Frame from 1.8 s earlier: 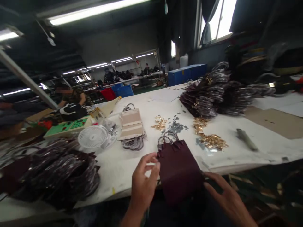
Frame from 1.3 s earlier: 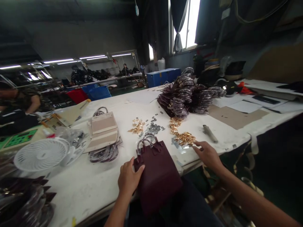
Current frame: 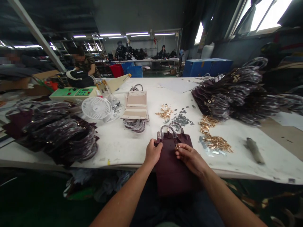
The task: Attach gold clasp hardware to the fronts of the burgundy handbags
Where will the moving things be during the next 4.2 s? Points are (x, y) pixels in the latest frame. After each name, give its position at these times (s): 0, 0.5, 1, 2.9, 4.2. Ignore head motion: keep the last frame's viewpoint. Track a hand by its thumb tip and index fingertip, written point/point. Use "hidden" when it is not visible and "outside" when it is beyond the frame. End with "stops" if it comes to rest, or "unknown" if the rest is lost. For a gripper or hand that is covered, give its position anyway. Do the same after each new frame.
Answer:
right hand: (179, 148)/(179, 146) (182, 145)/(180, 142) (180, 147)/(180, 146) (184, 168)/(181, 169) (221, 149)/(220, 152)

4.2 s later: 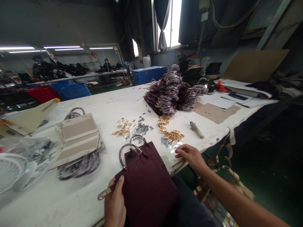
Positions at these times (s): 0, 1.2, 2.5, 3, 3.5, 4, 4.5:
burgundy handbag: (148, 186) (144, 204) (143, 205) (141, 207) (143, 203) (143, 202) (145, 190)
gold clasp fitting: hidden (131, 172) hidden (122, 182) (123, 181) (124, 180) (124, 179)
left hand: (124, 175)/(122, 173) (116, 185)/(121, 181) (116, 187)/(121, 183) (115, 187)/(121, 182) (117, 185)/(122, 180) (118, 182)/(121, 176) (120, 177)/(120, 174)
right hand: (177, 148)/(178, 150) (134, 173)/(132, 174) (125, 187)/(125, 192) (122, 186)/(122, 184) (124, 182)/(123, 183) (124, 180)/(122, 183) (153, 156)/(151, 154)

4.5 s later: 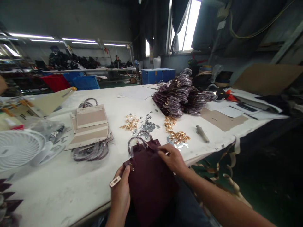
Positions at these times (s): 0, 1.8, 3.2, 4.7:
burgundy handbag: (151, 181) (155, 194) (158, 192) (162, 188)
gold clasp fitting: (132, 168) (136, 181) (136, 183) hidden
right hand: (161, 151)/(159, 149) (156, 173)/(154, 171) (158, 159)/(155, 157) (162, 159)/(159, 153)

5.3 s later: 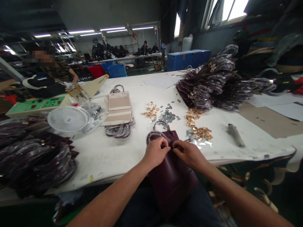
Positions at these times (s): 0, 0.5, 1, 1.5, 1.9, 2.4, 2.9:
burgundy handbag: (172, 175) (172, 172) (171, 172) (166, 160) (166, 154) stops
left hand: (169, 148)/(167, 148) (168, 148)/(168, 149) (167, 147)/(168, 150) (162, 134)/(163, 132) (153, 151)/(147, 141) (151, 143)/(148, 141) (149, 136)/(145, 137)
right hand: (175, 149)/(173, 148) (176, 149)/(173, 150) (174, 148)/(172, 143) (181, 131)/(182, 128) (213, 128)/(212, 125) (213, 129)/(209, 131) (195, 119)/(193, 120)

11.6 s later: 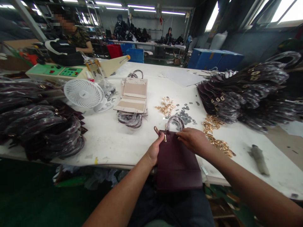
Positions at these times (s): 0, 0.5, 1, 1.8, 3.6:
burgundy handbag: (177, 161) (176, 161) (177, 160) (177, 162) (174, 176)
gold clasp plate: (182, 136) (179, 137) (178, 138) (177, 140) (178, 141)
left hand: (164, 133)/(175, 138) (163, 133)/(175, 137) (163, 133)/(175, 137) (165, 135)/(175, 137) (166, 138)/(182, 141)
right hand: (180, 138)/(177, 138) (182, 137)/(178, 135) (180, 140)/(176, 138) (179, 141)/(176, 140) (180, 163)/(179, 148)

